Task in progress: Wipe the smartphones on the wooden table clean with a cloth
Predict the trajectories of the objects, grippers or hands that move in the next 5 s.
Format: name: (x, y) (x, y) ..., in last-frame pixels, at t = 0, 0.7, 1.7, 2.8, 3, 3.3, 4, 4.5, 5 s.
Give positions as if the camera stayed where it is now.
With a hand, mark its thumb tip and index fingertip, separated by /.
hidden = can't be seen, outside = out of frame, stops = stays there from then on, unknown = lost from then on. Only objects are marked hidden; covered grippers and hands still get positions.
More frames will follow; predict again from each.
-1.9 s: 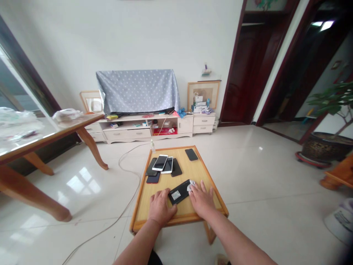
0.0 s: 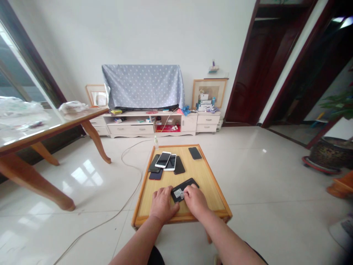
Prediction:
small white wiping cloth: (183, 194) (191, 186) (174, 191) (197, 189) (185, 199) (194, 186) (184, 185) (192, 181) (196, 187)
right hand: (189, 191)/(188, 194) (194, 187)/(192, 189) (176, 195)/(172, 188) (194, 198)/(197, 189) (185, 208)/(185, 195) (191, 193)/(191, 185) (185, 189)/(181, 184) (190, 186)/(189, 179) (194, 194)/(194, 185)

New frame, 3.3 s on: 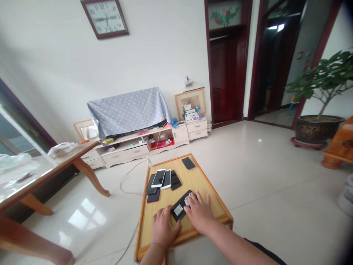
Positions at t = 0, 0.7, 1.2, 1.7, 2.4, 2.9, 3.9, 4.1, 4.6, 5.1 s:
small white wiping cloth: (188, 199) (179, 200) (186, 194) (191, 199) (180, 210) (187, 197) (189, 195) (189, 193) (199, 185) (197, 195)
left hand: (176, 222)/(174, 208) (175, 224)/(170, 207) (176, 227)/(170, 207) (176, 224)/(173, 209) (175, 224)/(173, 213) (177, 221)/(176, 210) (180, 220)/(177, 210) (179, 216)/(178, 210) (175, 215)/(176, 211) (173, 215)/(174, 209)
right hand: (185, 207)/(186, 198) (180, 204)/(177, 200) (185, 201)/(184, 193) (190, 207)/(189, 199) (182, 218)/(178, 208) (186, 206)/(184, 199) (192, 194)/(190, 192) (194, 189)/(193, 190) (202, 180)/(203, 177) (200, 196)/(198, 198)

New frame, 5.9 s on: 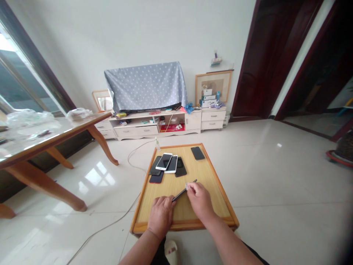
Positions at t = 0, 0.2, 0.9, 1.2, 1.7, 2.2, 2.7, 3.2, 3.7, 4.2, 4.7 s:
small white wiping cloth: (188, 186) (191, 185) (177, 196) (187, 188) (185, 189) (188, 188) (189, 188) (198, 187) (200, 188) stops
left hand: (173, 204)/(175, 200) (174, 204)/(175, 200) (173, 205)/(176, 200) (173, 205)/(176, 200) (173, 205)/(176, 201) (173, 205)/(176, 201) (174, 205)/(176, 202) (179, 210)/(181, 204) (182, 215)/(182, 204) stops
right hand: (190, 187)/(187, 188) (191, 186)/(189, 186) (183, 193)/(179, 194) (190, 189)/(187, 189) (188, 190)/(185, 191) (191, 189)/(188, 189) (192, 188)/(190, 188) (200, 187)/(199, 189) (202, 189)/(200, 189) stops

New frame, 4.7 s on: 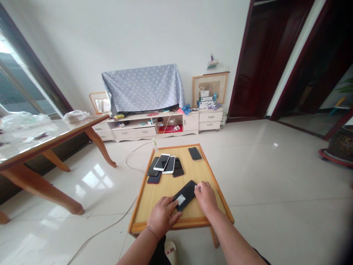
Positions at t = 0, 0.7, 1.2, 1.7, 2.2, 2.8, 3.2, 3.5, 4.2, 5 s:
small white wiping cloth: (197, 188) (195, 187) (182, 193) (187, 184) (183, 185) (178, 197) (185, 193) (193, 186) (183, 197) (173, 188)
left hand: (179, 213)/(179, 202) (177, 211)/(174, 196) (177, 210)/(173, 198) (176, 210)/(172, 199) (176, 210)/(172, 199) (176, 209)/(172, 199) (176, 209)/(172, 198) (175, 210)/(172, 198) (175, 207)/(172, 194) (171, 207)/(172, 195)
right hand: (199, 188)/(198, 189) (198, 186)/(196, 188) (184, 200)/(180, 193) (187, 193)/(185, 187) (181, 194)/(179, 187) (179, 207)/(177, 196) (184, 204)/(183, 194) (189, 196)/(191, 187) (184, 206)/(180, 196) (176, 201)/(172, 188)

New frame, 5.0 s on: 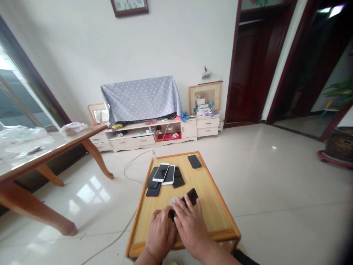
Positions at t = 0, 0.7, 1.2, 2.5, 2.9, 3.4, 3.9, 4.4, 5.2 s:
black smartphone with white label on its back: (184, 202) (182, 210) (185, 211) stops
small white wiping cloth: (174, 201) (189, 196) (198, 200) (201, 200) (199, 200) (185, 213) (186, 209) (180, 220) (175, 216)
left hand: (172, 224)/(173, 210) (172, 223)/(173, 214) (173, 229)/(178, 226) (182, 232)/(175, 212) (180, 230)/(176, 212) (180, 229)/(176, 212) (181, 231)/(176, 212) (178, 229)/(174, 210) (178, 229)/(175, 211)
right hand: (178, 216)/(173, 201) (192, 199)/(188, 197) (198, 200)/(198, 201) (202, 198)/(202, 197) (200, 200)/(198, 202) (188, 219)/(185, 222) (191, 214)/(186, 213) (181, 229)/(178, 228) (178, 228)/(173, 215)

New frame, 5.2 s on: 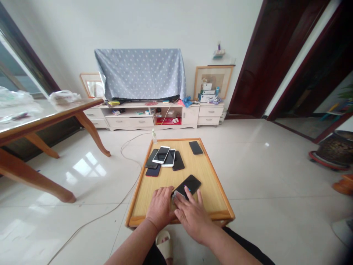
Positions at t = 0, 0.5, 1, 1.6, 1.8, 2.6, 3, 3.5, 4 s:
small white wiping cloth: (176, 196) (179, 186) (186, 184) (198, 183) (185, 195) (208, 180) (182, 197) (198, 180) (193, 189)
right hand: (179, 206)/(174, 195) (180, 195)/(176, 185) (187, 195)/(183, 186) (196, 192)/(193, 185) (189, 203)/(183, 195) (212, 181)/(207, 179) (185, 200)/(180, 197) (201, 185)/(197, 179) (198, 186)/(195, 185)

